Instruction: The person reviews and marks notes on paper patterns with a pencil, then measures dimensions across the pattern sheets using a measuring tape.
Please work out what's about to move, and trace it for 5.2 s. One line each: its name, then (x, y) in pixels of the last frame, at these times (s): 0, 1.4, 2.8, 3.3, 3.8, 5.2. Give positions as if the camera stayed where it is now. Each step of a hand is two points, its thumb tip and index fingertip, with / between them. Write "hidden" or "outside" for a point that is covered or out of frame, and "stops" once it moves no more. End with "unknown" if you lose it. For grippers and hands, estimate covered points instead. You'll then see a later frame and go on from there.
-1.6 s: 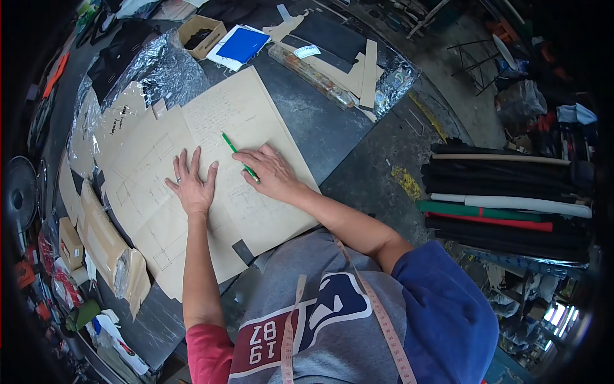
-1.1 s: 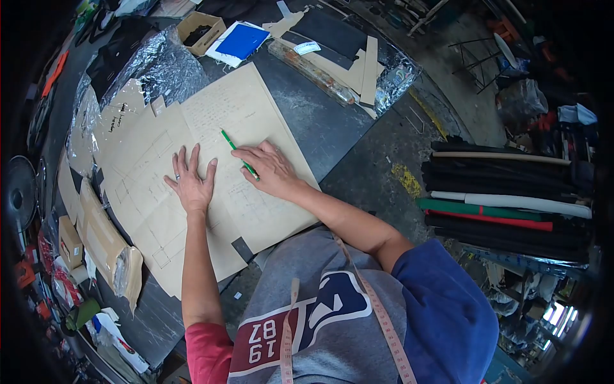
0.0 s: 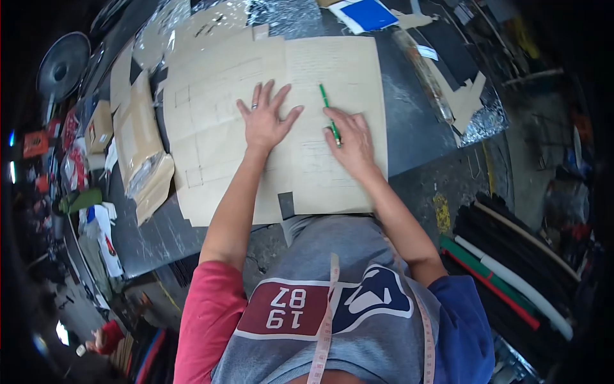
green pencil: (330, 114) (315, 112) (325, 111) hidden hidden hidden
right hand: (328, 132)/(326, 110) (310, 134)/(312, 108) (322, 123)/(323, 105) unknown

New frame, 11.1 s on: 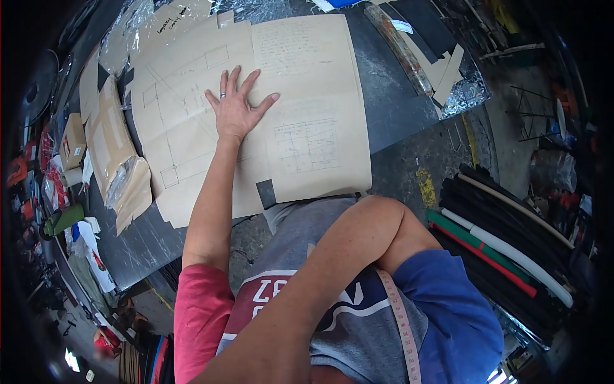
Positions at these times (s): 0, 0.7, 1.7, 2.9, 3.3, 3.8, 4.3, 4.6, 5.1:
green pencil: hidden hidden (386, 99) (409, 151) (403, 154) (413, 155) (411, 157) stops
left hand: (277, 99)/(257, 72) (277, 98)/(256, 71) (271, 97)/(256, 70) (267, 93)/(254, 68) (265, 91)/(258, 70) (271, 96)/(257, 69) (275, 100)/(257, 70) (275, 105)/(258, 71) unknown

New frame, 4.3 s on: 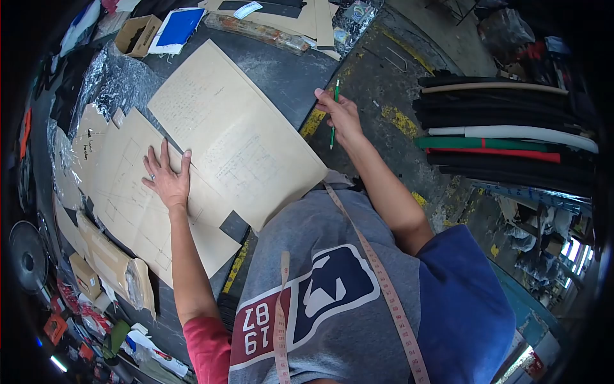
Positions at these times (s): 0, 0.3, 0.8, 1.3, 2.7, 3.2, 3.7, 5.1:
green pencil: (335, 114) (332, 118) (330, 117) (330, 114) (330, 116) (325, 118) (323, 120) (332, 89)
right hand: (316, 90)/(320, 97) (314, 91)/(316, 100) (316, 89)/(319, 98) (315, 91)/(319, 98) (317, 90)/(317, 101) (318, 89)/(316, 102) (319, 89)/(317, 103) (343, 72)/(323, 84)

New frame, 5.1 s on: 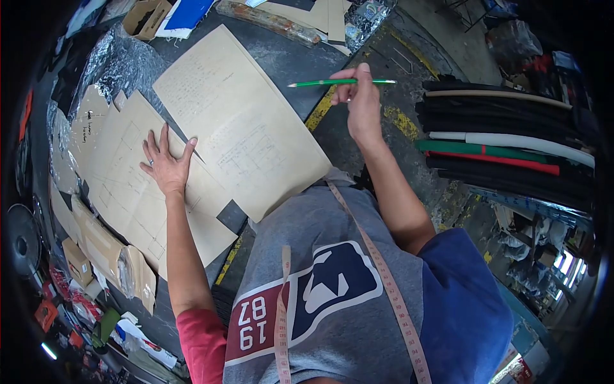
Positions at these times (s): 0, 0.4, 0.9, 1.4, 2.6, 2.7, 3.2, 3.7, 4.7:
green pencil: (342, 83) (258, 125) (259, 119) (258, 113) (248, 110) (248, 110) (250, 108) stops
right hand: (354, 67)/(332, 78) (256, 127)/(244, 121) (256, 120)/(245, 117) (258, 116)/(254, 111) (253, 117)/(245, 109) (253, 117)/(245, 109) (256, 117)/(249, 106) (257, 109)/(252, 102) (257, 110)/(252, 103)

